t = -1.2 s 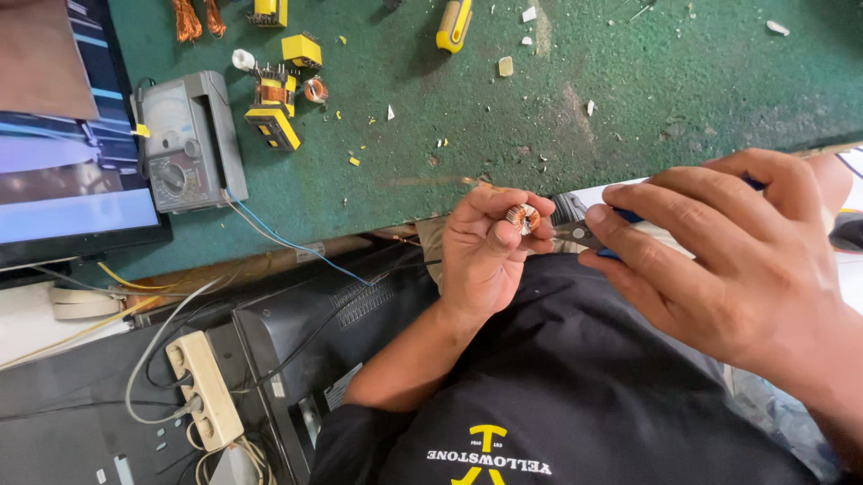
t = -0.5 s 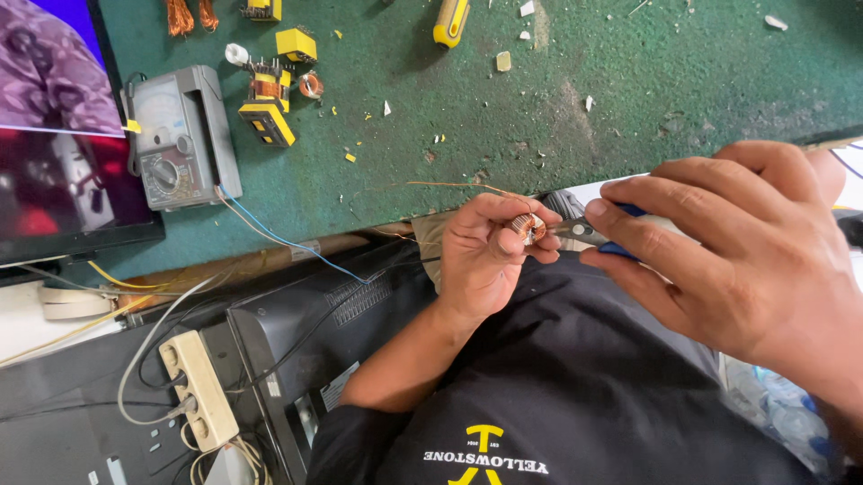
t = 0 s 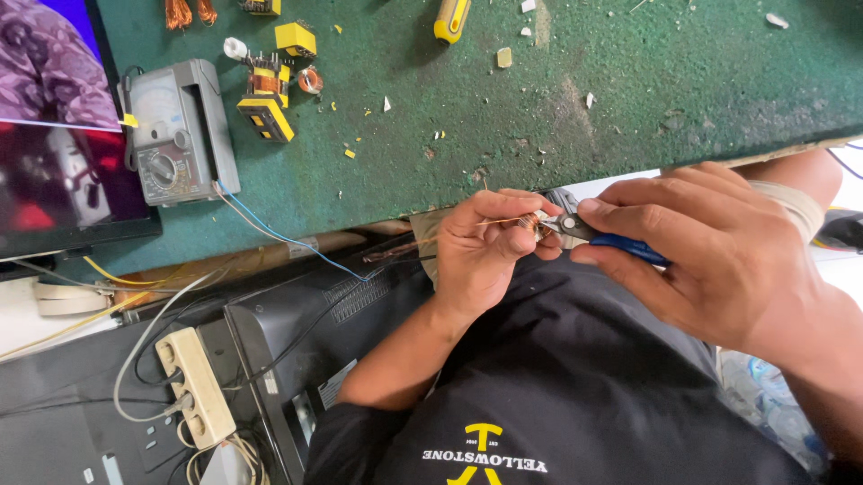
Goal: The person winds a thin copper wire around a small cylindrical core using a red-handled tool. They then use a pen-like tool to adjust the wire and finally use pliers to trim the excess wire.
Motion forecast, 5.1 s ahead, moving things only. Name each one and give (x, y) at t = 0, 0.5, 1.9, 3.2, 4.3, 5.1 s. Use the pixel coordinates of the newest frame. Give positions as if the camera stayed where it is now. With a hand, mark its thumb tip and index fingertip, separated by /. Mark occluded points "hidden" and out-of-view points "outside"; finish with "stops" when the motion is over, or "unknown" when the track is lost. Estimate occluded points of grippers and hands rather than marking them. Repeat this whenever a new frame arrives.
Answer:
small white core wound with copper wire: (531, 226) (534, 228) (530, 211) (555, 218) (580, 224) (583, 223)
blue-handled cutting pliers: (607, 233) (604, 234) (652, 107) stops
left hand: (528, 238)/(530, 212) (527, 245)/(525, 215) (531, 228)/(521, 204) (567, 245)/(538, 201) (589, 241)/(566, 229) (588, 214)/(558, 233)
right hand: (582, 255)/(593, 215) (574, 254)/(595, 219) (569, 203)/(578, 177) (575, 223)/(567, 215) (602, 218)/(582, 223) (605, 224)/(587, 214)

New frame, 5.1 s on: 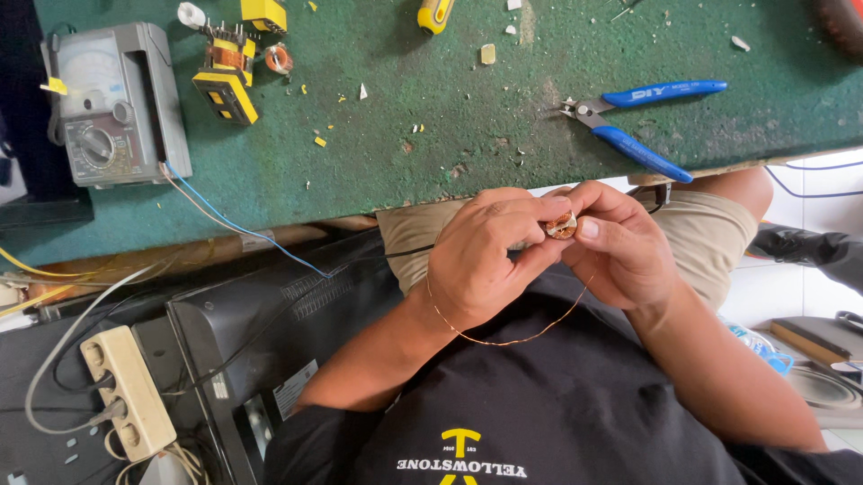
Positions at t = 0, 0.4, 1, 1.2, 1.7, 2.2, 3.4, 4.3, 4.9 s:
small white core wound with copper wire: (561, 225) (559, 224) (476, 184) (462, 192) (490, 149) (496, 155) (503, 165) (524, 164) (541, 190)
black tweezers: (628, 7) (628, 7) (628, 7) (628, 7) (644, 73) (564, 147) (567, 165) (604, 145) (641, 197)
left hand: (570, 216)/(541, 234) (568, 215)/(541, 227) (494, 196)/(460, 170) (478, 203)/(450, 192) (504, 167)/(480, 129) (505, 172)/(477, 128) (512, 184)/(487, 128) (526, 186)/(511, 155) (531, 214)/(524, 185)
right hand: (580, 227)/(562, 216) (576, 225)/(559, 217) outside outside (639, 81)/(637, 54) (557, 149)/(550, 135) (539, 161)/(538, 153) (559, 159)/(580, 107) (571, 199)/(575, 149)

